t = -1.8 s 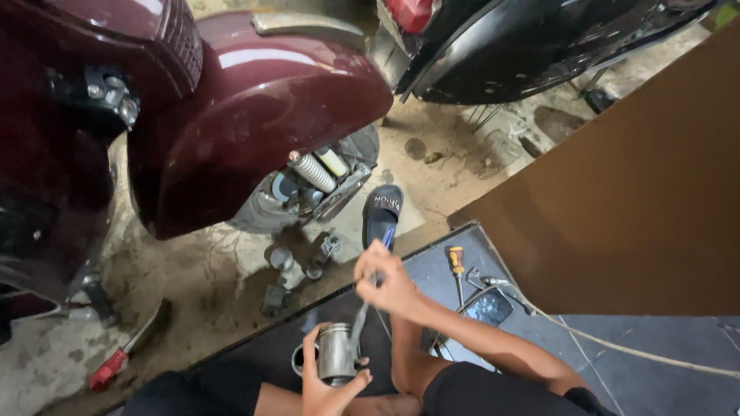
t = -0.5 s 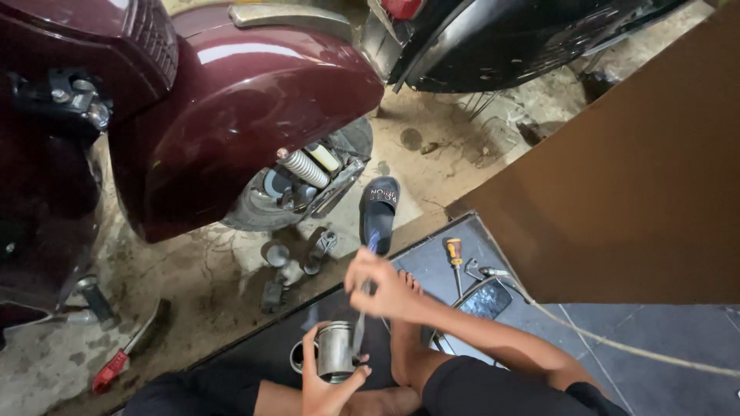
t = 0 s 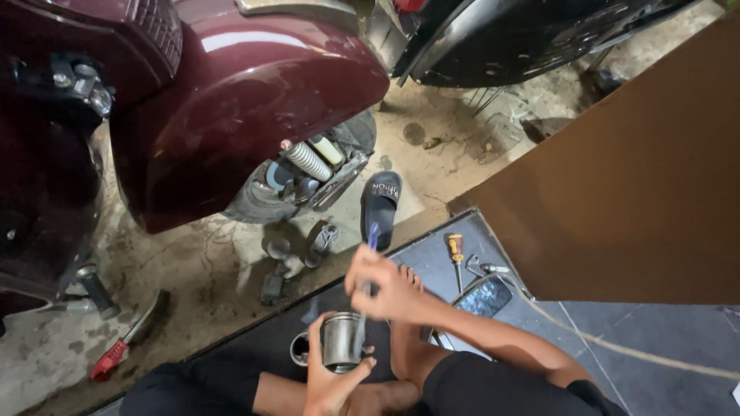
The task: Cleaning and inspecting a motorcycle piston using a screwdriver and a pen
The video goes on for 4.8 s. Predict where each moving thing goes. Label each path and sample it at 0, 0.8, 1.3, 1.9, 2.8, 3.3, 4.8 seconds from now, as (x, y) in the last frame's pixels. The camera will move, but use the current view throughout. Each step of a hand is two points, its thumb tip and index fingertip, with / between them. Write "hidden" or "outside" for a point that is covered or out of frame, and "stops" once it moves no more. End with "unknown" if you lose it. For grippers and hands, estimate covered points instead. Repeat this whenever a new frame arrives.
flat metal tool with blue pen-like handle: (367, 291) (362, 306) (362, 290) (371, 283) (365, 287) (364, 311) (380, 269)
left hand: (373, 358)/(336, 317) (371, 362)/(336, 320) (377, 363)/(343, 322) (377, 361)/(342, 313) (370, 364)/(335, 316) (374, 376)/(342, 317) (335, 354)/(327, 307)
right hand: (355, 290)/(353, 295) (349, 304)/(343, 307) (350, 285)/(345, 287) (356, 277)/(361, 282) (352, 278)/(355, 286) (349, 317)/(350, 316) (364, 269)/(365, 268)

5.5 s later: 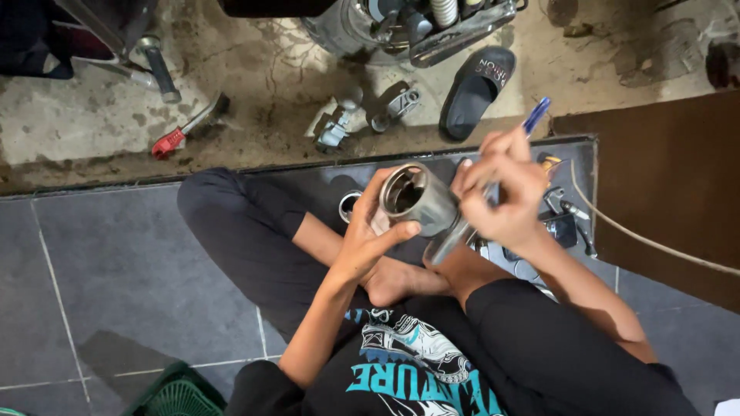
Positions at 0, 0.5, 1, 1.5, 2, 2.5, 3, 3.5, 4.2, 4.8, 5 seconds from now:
flat metal tool with blue pen-like handle: (489, 185) (510, 165) (521, 155) (510, 165) (485, 183) (490, 181) (510, 156) (481, 188) (509, 160) (504, 163) (485, 183)
left hand: (423, 228)/(415, 175) (420, 222)/(411, 172) (422, 221)/(414, 176) (423, 226)/(410, 181) stops
right hand: (461, 184)/(461, 190) (490, 162)/(489, 163) (502, 152)/(504, 150) (494, 158)/(490, 164) (462, 190)/(460, 191) (471, 180)/(471, 183) (499, 157)/(499, 156) (461, 190)/(457, 191) (486, 159)/(486, 157) (488, 156)/(489, 154) (471, 182)/(466, 181)

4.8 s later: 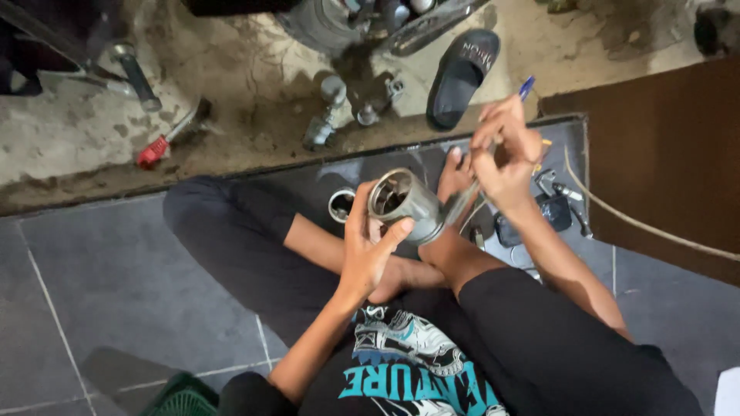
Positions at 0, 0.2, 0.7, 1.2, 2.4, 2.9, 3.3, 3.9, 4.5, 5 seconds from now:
silver metal piston: (406, 206) (409, 205) (404, 208) (398, 205) (373, 200) (369, 201) (334, 228) (300, 235) (331, 200) (410, 196)
flat metal tool with blue pen-like handle: (489, 153) (471, 174) (470, 184) (483, 169) (465, 163) (476, 138) hidden hidden (417, 213) (641, 287)
left hand: (411, 213)/(393, 178) (416, 219)/(394, 181) (406, 222)/(395, 187) (396, 218)/(385, 188) (368, 207)/(356, 185) (357, 209)/(349, 187) (314, 243)/(315, 204) (266, 251)/(282, 193) (308, 211)/(328, 190) (409, 175)/(410, 141)
right hand: (472, 146)/(473, 145) (457, 173)/(452, 174) (462, 179)/(452, 183) (474, 155)/(465, 166) (458, 156)/(452, 161) (467, 122)/(464, 128) (437, 138)/(435, 133) (442, 219)/(437, 187) (422, 203)/(415, 210) (630, 296)/(660, 279)

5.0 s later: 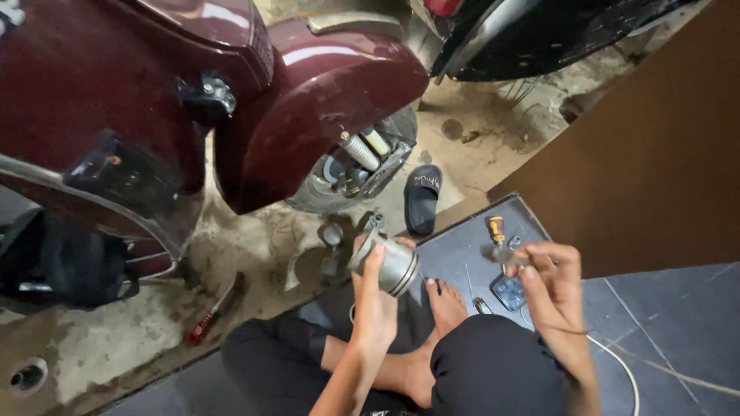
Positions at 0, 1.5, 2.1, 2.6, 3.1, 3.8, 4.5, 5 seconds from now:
silver metal piston: (386, 263) (379, 270) (376, 286) (359, 283) (360, 274) (358, 277) (368, 279) (374, 275)
flat metal tool with blue pen-like handle: (526, 262) (470, 268) (446, 281) (447, 269) (446, 267) (450, 261) (452, 263) (458, 264)
left hand: (380, 250)/(376, 234) (359, 260)/(363, 246) (350, 281)/(364, 264) (341, 274)/(351, 266) (345, 265)/(346, 257) (345, 265)/(341, 258) (359, 265)/(359, 261) (366, 261)/(365, 260)
right hand: (526, 271)/(530, 253) (463, 269)/(453, 270) (440, 285)/(424, 289) (441, 276)/(422, 273) (434, 278)/(425, 275) (433, 269)/(425, 267) (442, 271)/(432, 268) (442, 275)/(436, 274)

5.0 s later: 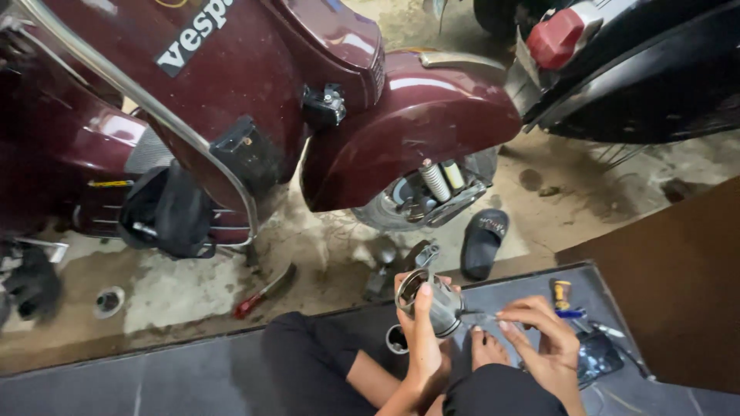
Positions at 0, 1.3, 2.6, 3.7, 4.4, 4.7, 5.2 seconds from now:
silver metal piston: (431, 302) (447, 312) (430, 317) (430, 309) (424, 322) (422, 323) (426, 316)
flat metal tool with blue pen-like handle: (523, 315) (498, 322) (503, 307) (489, 307) (479, 322) (475, 323) (494, 303)
left hand: (426, 285)/(425, 284) (464, 303)/(453, 302) (441, 303)/(431, 298) (442, 296)/(432, 294) (428, 308)/(429, 304) (428, 308)/(426, 305) (433, 298)/(428, 297)
right hand: (502, 321)/(496, 318) (484, 347)/(478, 343) (488, 333)/(486, 328) (473, 333)/(467, 329) (464, 355)/(454, 349) (460, 356)/(452, 351) (479, 330)/(474, 325)

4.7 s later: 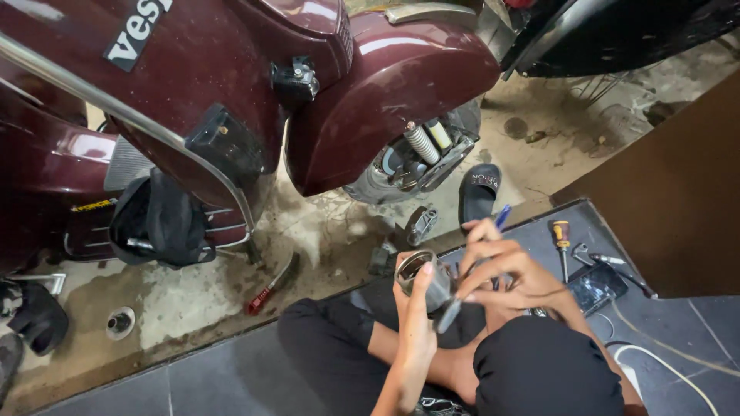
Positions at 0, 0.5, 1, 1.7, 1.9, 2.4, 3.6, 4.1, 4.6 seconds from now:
silver metal piston: (424, 281) (427, 274) (436, 273) (436, 272) (436, 276) (435, 267) (439, 263) (446, 259) (452, 249)
flat metal tool with blue pen-like handle: (474, 269) (490, 248) (501, 240) (497, 251) (512, 236) (485, 256) (476, 231) (485, 228) (494, 224)
left hand: (428, 266)/(426, 264) (431, 256)/(427, 256) (443, 257)/(435, 256) (443, 256)/(434, 256) (443, 257)/(435, 257) (443, 253)/(436, 251) (443, 273)/(401, 228) unknown
right hand: (465, 303)/(456, 299) (479, 276)/(474, 272) (489, 265)/(483, 264) (482, 283)/(478, 275) (494, 268)/(487, 264) (476, 286)/(472, 282) (449, 280)/(457, 234) (458, 274)/(459, 236) (460, 270)/(467, 239)

